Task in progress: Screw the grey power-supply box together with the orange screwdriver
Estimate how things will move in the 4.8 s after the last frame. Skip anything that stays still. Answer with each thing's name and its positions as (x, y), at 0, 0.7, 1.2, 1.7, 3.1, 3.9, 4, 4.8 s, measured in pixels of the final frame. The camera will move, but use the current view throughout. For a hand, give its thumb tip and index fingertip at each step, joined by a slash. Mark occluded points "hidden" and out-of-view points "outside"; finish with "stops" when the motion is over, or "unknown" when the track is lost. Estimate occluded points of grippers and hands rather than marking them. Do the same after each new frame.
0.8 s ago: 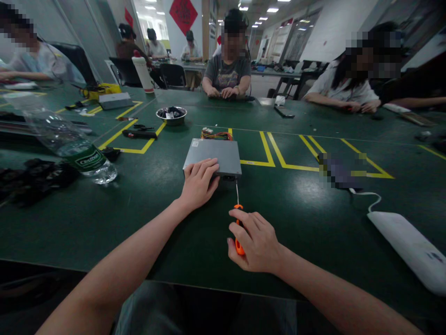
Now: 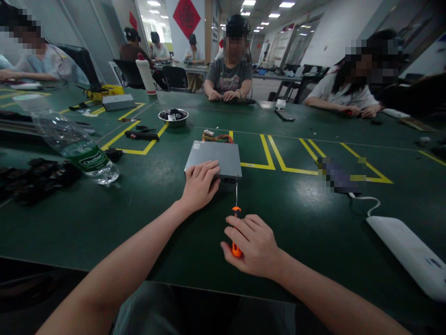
orange and black screwdriver: (237, 227) (238, 227) (239, 226) (229, 235) (221, 227) stops
right hand: (224, 244)/(225, 234) (223, 242)/(224, 228) (228, 240)/(225, 229) (229, 230)/(225, 222) (215, 253)/(212, 242) stops

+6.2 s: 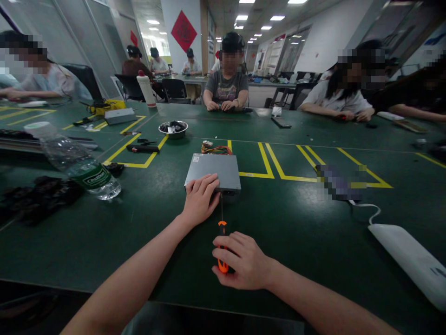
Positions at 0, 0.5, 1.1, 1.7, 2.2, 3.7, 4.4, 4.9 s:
orange and black screwdriver: (222, 240) (221, 240) (221, 238) (222, 239) (223, 240) (231, 248) (220, 266) (222, 260)
grey power-supply box: (213, 173) (213, 175) (214, 175) (214, 176) (213, 177) (212, 179) (208, 191) (209, 194)
right hand: (216, 268)/(215, 257) (213, 270)/(212, 256) (214, 268)/(213, 257) (216, 271)/(215, 260) (218, 268)/(217, 259) (229, 256)/(225, 246) (213, 268)/(213, 259) (218, 267)/(216, 257)

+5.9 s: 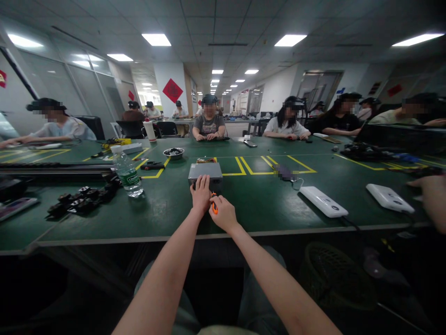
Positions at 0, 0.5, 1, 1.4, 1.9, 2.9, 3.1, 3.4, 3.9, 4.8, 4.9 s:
left hand: (208, 189)/(210, 176) (207, 185)/(209, 175) (204, 192)/(207, 180) (205, 191)/(205, 181) stops

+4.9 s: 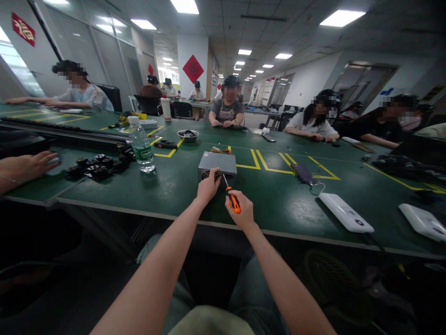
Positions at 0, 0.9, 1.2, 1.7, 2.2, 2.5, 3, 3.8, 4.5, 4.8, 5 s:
orange and black screwdriver: (231, 196) (231, 198) (231, 197) (230, 200) (231, 198) (232, 199) (232, 199) (254, 211) (255, 213) (259, 235) (256, 260)
small screw: hidden hidden hidden hidden hidden hidden hidden hidden hidden (225, 194) (228, 203)
left hand: (220, 178)/(217, 170) (222, 178)/(218, 170) (222, 177)/(218, 170) (222, 178)/(218, 170) (222, 177)/(218, 170) (222, 178)/(217, 170) (221, 178)/(218, 170) (224, 197)/(228, 196) (225, 195)/(226, 197) (225, 194)/(227, 196) (228, 202)/(229, 203)
right hand: (228, 199)/(228, 194) (228, 200)/(226, 196) (227, 200)/(226, 196) (226, 202)/(226, 198) (227, 200)/(226, 196) (228, 201)/(229, 197) (228, 200)/(228, 197) (251, 206)/(252, 209) (251, 209)/(253, 210) (255, 232)/(256, 229) (246, 259)/(251, 251)

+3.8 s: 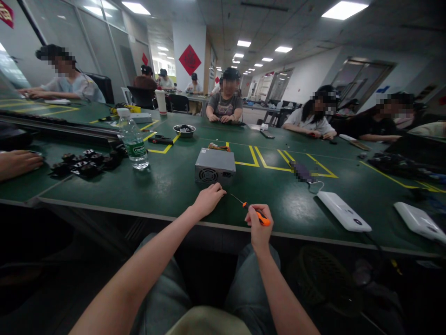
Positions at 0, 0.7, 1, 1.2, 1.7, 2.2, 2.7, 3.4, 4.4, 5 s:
orange and black screwdriver: (254, 211) (255, 213) (260, 238) (256, 265) (256, 269) (232, 225) (228, 203) (226, 197) (230, 193) (240, 221)
grey power-supply box: (215, 166) (215, 166) (215, 166) (215, 166) (215, 166) (215, 166) (215, 166) (215, 166) (216, 163) (223, 173)
small screw: hidden hidden (224, 194) (226, 204) (227, 207) (223, 186) (224, 175) hidden hidden hidden
left hand: (222, 196)/(226, 194) (223, 194)/(224, 196) (224, 194)/(225, 196) (227, 203)/(227, 204) (226, 205)/(230, 206) (222, 187)/(225, 186) (222, 176)/(225, 175) (223, 178)/(226, 179) (205, 162)/(205, 162) (206, 176)/(204, 171)
right hand: (250, 206)/(252, 209) (251, 209)/(252, 211) (255, 235)/(256, 231) (246, 264)/(252, 256) (245, 270)/(252, 261) (229, 228)/(227, 217) (225, 205)/(224, 197) (223, 198)/(223, 190) (223, 199)/(226, 183) (235, 228)/(234, 212)

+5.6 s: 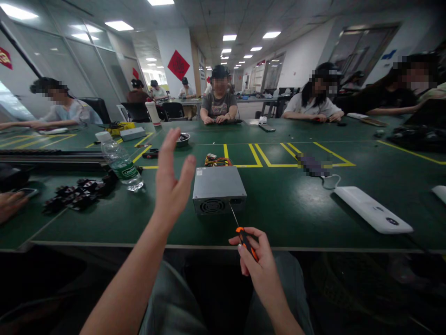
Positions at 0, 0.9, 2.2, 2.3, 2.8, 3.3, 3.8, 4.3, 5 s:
orange and black screwdriver: (245, 241) (233, 217) (231, 222) (232, 222) (228, 222) (228, 219) (235, 221) (239, 218) (240, 186)
grey power-supply box: (220, 188) (215, 175) stops
left hand: (194, 165)/(180, 138) (219, 190)/(220, 176) (220, 188)/(220, 178) stops
right hand: (241, 243)/(244, 234) (226, 215)/(233, 213) (223, 212)/(229, 212) (226, 210)/(229, 212) (226, 209)/(225, 210) (227, 206)/(223, 210) (235, 209)/(230, 217) (237, 206)/(234, 212) (243, 171)/(243, 177)

